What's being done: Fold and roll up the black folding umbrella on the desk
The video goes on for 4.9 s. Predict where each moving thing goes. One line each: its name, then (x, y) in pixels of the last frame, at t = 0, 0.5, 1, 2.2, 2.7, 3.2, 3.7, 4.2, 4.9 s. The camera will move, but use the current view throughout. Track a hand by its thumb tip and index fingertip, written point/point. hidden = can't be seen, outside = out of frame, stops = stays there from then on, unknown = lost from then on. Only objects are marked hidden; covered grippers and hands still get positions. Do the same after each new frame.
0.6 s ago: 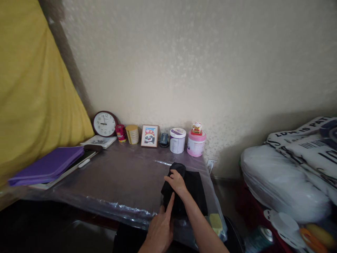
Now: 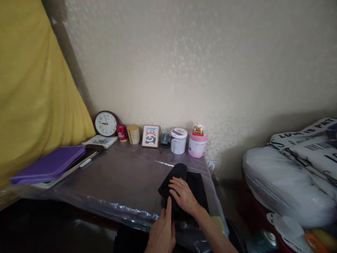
right hand: (172, 191)/(167, 187) (176, 172)/(173, 169) (192, 169)/(191, 165) (200, 175)/(199, 179) (195, 173)/(195, 178) (180, 167)/(179, 170) (175, 170)/(176, 169) (171, 188)/(166, 187) (176, 169)/(175, 164)

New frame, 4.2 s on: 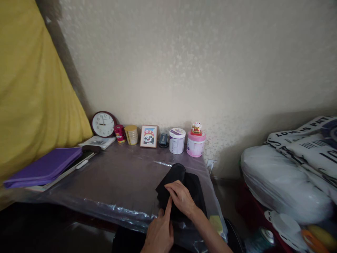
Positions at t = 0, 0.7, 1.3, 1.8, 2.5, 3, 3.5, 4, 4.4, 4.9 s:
left hand: (168, 222)/(170, 198) (168, 221)/(166, 197) (168, 219)/(165, 197) (168, 217)/(163, 196) (169, 216)/(162, 196) (168, 217)/(162, 196) (168, 217)/(162, 197) (167, 218)/(161, 194) (166, 218)/(167, 195) (167, 218)/(163, 195)
right hand: (170, 188)/(164, 187) (175, 168)/(173, 164) (190, 175)/(185, 172) (201, 182)/(199, 181) (197, 177)/(195, 183) (188, 167)/(187, 173) (175, 166)/(173, 167) (172, 167)/(171, 169) (168, 178)/(165, 176) (172, 173)/(168, 171)

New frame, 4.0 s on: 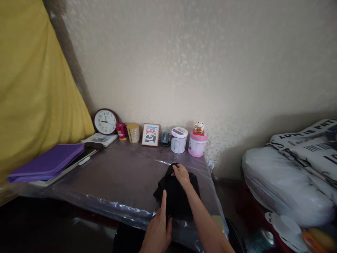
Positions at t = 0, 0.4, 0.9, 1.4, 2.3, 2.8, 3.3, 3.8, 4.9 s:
black folding umbrella: (175, 193) (176, 191) (175, 191) (175, 191) (193, 186) (187, 191) (182, 195) (181, 193) (180, 193)
left hand: (169, 217)/(163, 193) (168, 217)/(169, 194) (169, 216)/(165, 194) (168, 216)/(165, 195) (175, 206)/(173, 194) unknown
right hand: (174, 166)/(173, 168) (171, 177)/(167, 175) (174, 172)/(170, 170) (171, 180)/(166, 180) unknown

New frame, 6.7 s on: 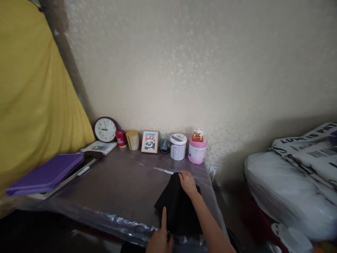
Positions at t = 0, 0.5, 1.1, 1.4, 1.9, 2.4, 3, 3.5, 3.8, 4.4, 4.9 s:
right hand: (181, 175)/(179, 172) (202, 193)/(199, 193) (198, 197)/(197, 197) (187, 187)/(185, 187) (171, 184)/(173, 178) (167, 188)/(164, 187) (167, 208)/(161, 205) (172, 182)/(168, 181) stops

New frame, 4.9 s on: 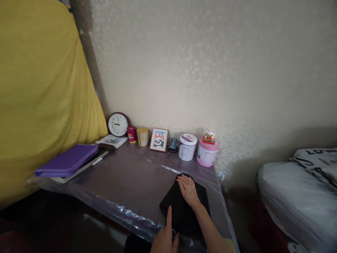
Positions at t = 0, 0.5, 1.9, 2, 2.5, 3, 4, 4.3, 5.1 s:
right hand: (180, 183)/(176, 181) (180, 183)/(176, 181) (205, 201)/(203, 203) (204, 199)/(202, 200) unknown

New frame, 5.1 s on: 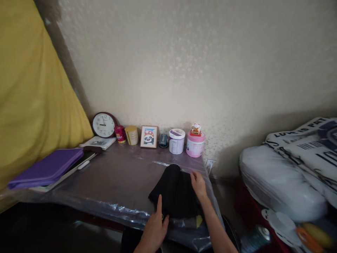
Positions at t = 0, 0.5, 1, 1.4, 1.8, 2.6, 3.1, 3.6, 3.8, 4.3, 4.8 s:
right hand: (192, 175)/(190, 172) (193, 182)/(191, 183) (184, 179)/(183, 177) (170, 174)/(172, 169) (165, 177)/(168, 172) (159, 186)/(156, 184) (166, 179)/(161, 178) (175, 172)/(178, 167) (169, 179)/(176, 174) (166, 179)/(176, 174) (171, 178)/(181, 175)

